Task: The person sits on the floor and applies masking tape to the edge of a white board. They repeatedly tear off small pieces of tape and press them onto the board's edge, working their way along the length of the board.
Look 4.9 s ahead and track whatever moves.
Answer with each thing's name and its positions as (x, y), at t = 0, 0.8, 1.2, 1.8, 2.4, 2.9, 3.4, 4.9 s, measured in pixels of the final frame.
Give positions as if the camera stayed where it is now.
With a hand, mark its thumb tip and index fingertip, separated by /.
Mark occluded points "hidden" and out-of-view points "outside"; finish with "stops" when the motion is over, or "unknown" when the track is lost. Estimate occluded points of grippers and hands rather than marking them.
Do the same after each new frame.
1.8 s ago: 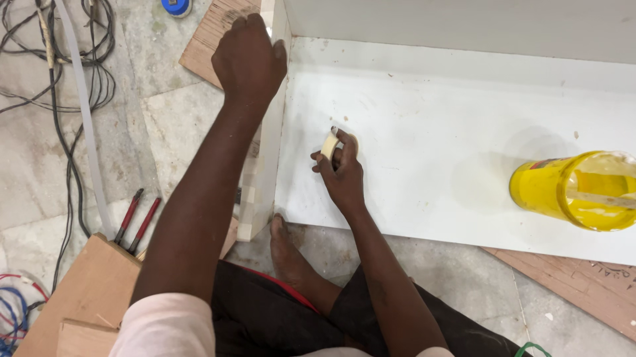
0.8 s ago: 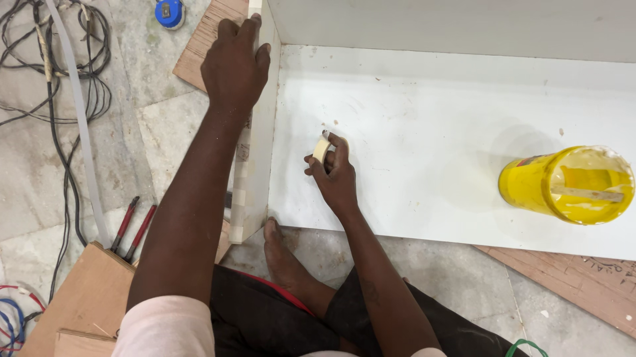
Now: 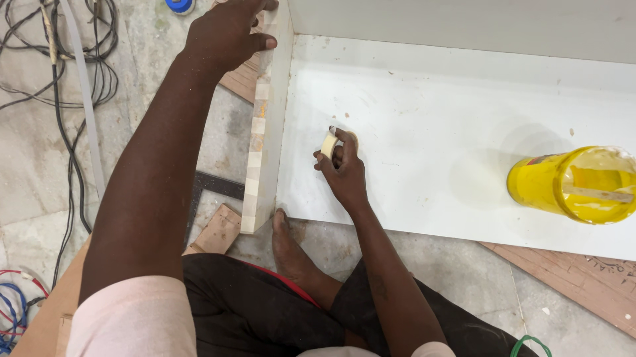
roll of masking tape: (330, 146) (333, 144) (334, 143) (333, 144) (351, 135) (328, 155) (322, 129) hidden
left hand: (274, 45)/(269, 9) (274, 37)/(271, 7) (283, 60)/(268, 9) (286, 63)/(267, 18) (280, 65)/(268, 37) (323, 151)/(318, 132) (287, 103)/(290, 109) (273, 23)/(259, 17)
right hand: (323, 158)/(334, 131) (325, 156)/(337, 130) (324, 154)/(336, 129) (325, 155)/(337, 129) (344, 144)/(355, 116) (320, 166)/(328, 126) (313, 139)/(319, 102) (323, 24)/(321, 32)

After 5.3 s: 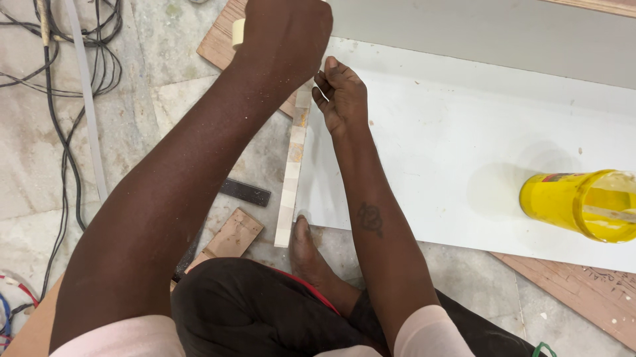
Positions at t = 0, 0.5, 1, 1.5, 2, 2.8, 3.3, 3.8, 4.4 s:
roll of masking tape: (240, 34) (241, 46) (264, 79) (282, 104) (289, 110) (308, 103) (316, 92) (242, 116) (258, 81)
left hand: (302, 34)/(301, 40) (321, 57)/(302, 54) (288, 66)/(280, 64) (295, 82)/(295, 81) (313, 82)/(305, 93) (331, 84)/(326, 83) (327, 91)/(323, 85) (249, 116)/(243, 105) (265, 84)/(271, 59)
right hand: (331, 55)/(326, 66) (324, 60)/(321, 65) (319, 77)/(321, 84) (334, 60)/(324, 72) (338, 60)/(329, 73) (326, 78)/(357, 54) (324, 80)/(359, 56) (335, 72)/(362, 51) (325, 93)/(330, 69)

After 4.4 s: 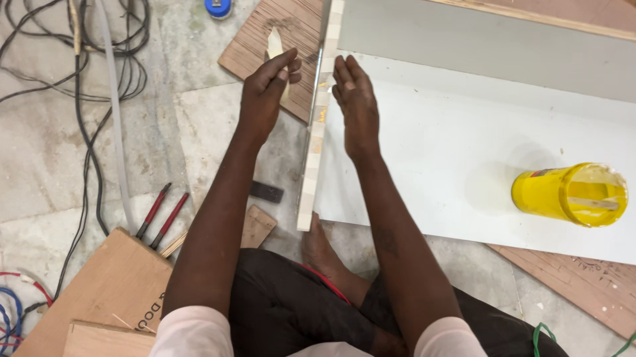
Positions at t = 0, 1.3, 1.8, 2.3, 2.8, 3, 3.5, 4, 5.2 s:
roll of masking tape: (280, 69) (287, 111) (281, 119) (289, 132) (286, 137) (285, 138) (285, 146) (298, 145) (304, 135)
left hand: (287, 72)/(294, 48) (307, 108)/(303, 98) (281, 108)/(287, 101) (296, 134)/(305, 126) (293, 137)/(302, 133) (299, 138)/(307, 134) (297, 147)/(305, 137) (316, 151)/(318, 136) (333, 143)/(324, 121)
right hand: (349, 83)/(350, 60) (328, 121)/(329, 108) (339, 130)/(324, 122) (334, 137)/(319, 127) (329, 151)/(316, 142) (329, 144)/(323, 141) (337, 195)/(316, 172) (353, 187)/(328, 162) (370, 110)/(348, 80)

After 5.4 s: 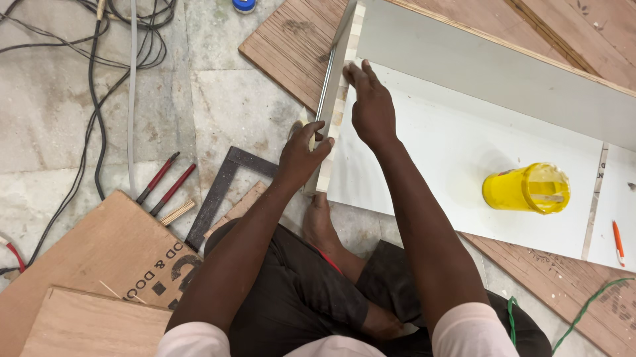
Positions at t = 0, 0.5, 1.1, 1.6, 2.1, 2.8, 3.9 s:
roll of masking tape: (305, 134) (303, 132) (303, 131) (300, 132) (304, 133) (311, 131) (295, 161)
left hand: (331, 141)/(321, 123) (332, 140)/(322, 121) (329, 142)/(317, 121) (326, 142)/(314, 119) (329, 139)/(314, 117) (335, 136)/(321, 113) (334, 190)/(320, 155)
right hand: (370, 99)/(351, 69) (375, 58)/(360, 31) (378, 26)/outside (365, 16)/outside (389, 16)/outside (336, 111)/(352, 108) (433, 213)/(427, 212)

